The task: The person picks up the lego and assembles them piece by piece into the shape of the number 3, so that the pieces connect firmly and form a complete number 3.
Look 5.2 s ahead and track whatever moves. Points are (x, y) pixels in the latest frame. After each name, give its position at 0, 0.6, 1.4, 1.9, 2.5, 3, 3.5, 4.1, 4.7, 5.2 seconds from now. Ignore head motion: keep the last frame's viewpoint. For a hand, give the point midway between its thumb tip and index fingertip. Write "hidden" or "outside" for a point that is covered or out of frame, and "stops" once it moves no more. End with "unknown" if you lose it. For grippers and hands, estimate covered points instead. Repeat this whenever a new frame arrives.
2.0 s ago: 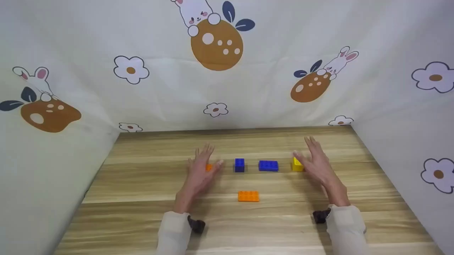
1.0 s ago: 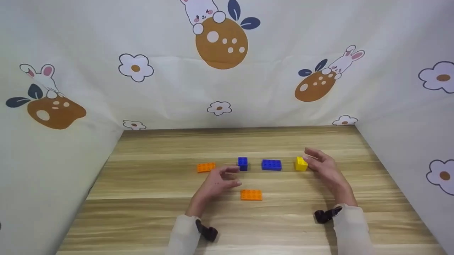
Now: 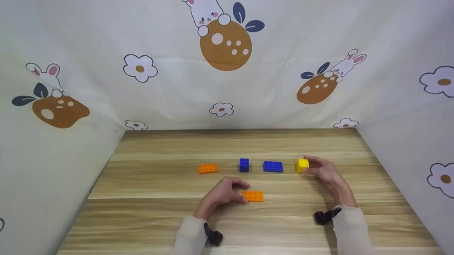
yellow square lego brick: (303, 166) (300, 162) (282, 161) (272, 167) (264, 176) (261, 185) (259, 188) stops
right hand: (300, 165) (297, 162) (280, 163) (271, 171) (262, 180) (261, 188) (259, 193) (259, 194) stops

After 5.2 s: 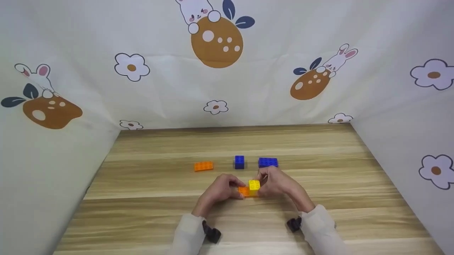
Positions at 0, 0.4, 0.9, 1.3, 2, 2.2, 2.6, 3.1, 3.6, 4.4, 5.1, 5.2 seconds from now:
long blue lego brick: (268, 162) (268, 162) (268, 162) (268, 162) (268, 162) (268, 162) (268, 162) (266, 163) (266, 160) (258, 157) (251, 166) (251, 168)
right hand: (256, 193) (254, 192) (254, 182) (259, 165) (272, 151) (273, 154) (271, 158) (268, 164) (268, 161) (260, 159) (254, 170) (254, 171)

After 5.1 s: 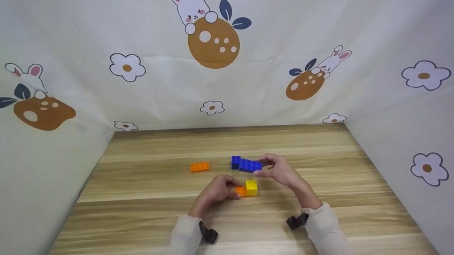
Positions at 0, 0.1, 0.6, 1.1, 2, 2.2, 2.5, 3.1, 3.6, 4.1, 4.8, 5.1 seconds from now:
long blue lego brick: (250, 166) (249, 168) (246, 177) (247, 180) stops
left hand: (240, 193) (240, 193) (238, 194) (238, 194) (237, 195) (238, 194) (238, 194) (238, 194) (238, 195) (238, 194) (228, 183) (227, 173)
right hand: (251, 170) (251, 171) (248, 180) (248, 184) (247, 185) (248, 186) stops

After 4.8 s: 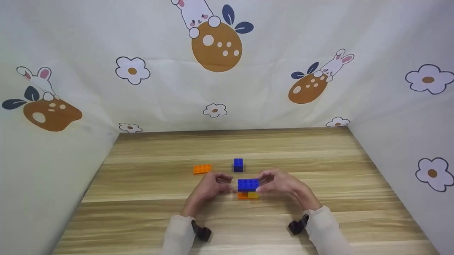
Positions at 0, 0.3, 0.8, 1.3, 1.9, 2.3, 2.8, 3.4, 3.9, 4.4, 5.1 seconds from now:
blue square lego brick: (238, 165) (238, 165) (238, 165) (239, 164) (240, 163) (243, 168) (250, 173) (253, 176) stops
left hand: (230, 185) (229, 175) (233, 163) (236, 164) (236, 163) (240, 168) (248, 172) (251, 177) (251, 179) stops

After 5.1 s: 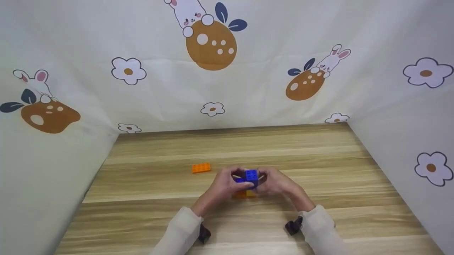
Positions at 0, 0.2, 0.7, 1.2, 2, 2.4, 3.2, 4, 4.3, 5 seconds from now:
flat orange lego brick: (201, 168) (201, 168) (201, 168) (201, 168) (201, 168) (201, 167) (201, 166) (213, 162) (222, 163) (238, 168)
left hand: (248, 180) (248, 180) (233, 175) (204, 167) (195, 166) (196, 168) (196, 168) (208, 165) (218, 166) (234, 171)

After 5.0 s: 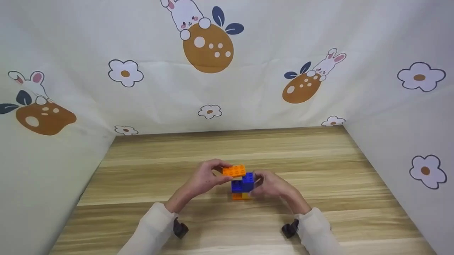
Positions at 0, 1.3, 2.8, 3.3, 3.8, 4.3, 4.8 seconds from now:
flat orange lego brick: (238, 197) (238, 197) (238, 197) (237, 196) (237, 196) (239, 191) (239, 186)
yellow square lego brick: (246, 196) (246, 196) (246, 196) (245, 194) (245, 194) (247, 189) (248, 183)
long blue lego brick: (240, 187) (241, 189) (240, 189) (241, 189) (240, 188) (241, 181) (242, 172)
blue square lego brick: (248, 179) (248, 179) (248, 179) (247, 184) (247, 183) (247, 175) (249, 166)
flat orange lego brick: (234, 171) (243, 175) (242, 176) (242, 175) (242, 175) (242, 166) (246, 157)
left hand: (230, 174) (240, 178) (238, 179) (239, 178) (239, 178) (235, 167) (230, 168)
right hand: (247, 192) (245, 190) (244, 191) (245, 190) (245, 190) (245, 183) (246, 176)

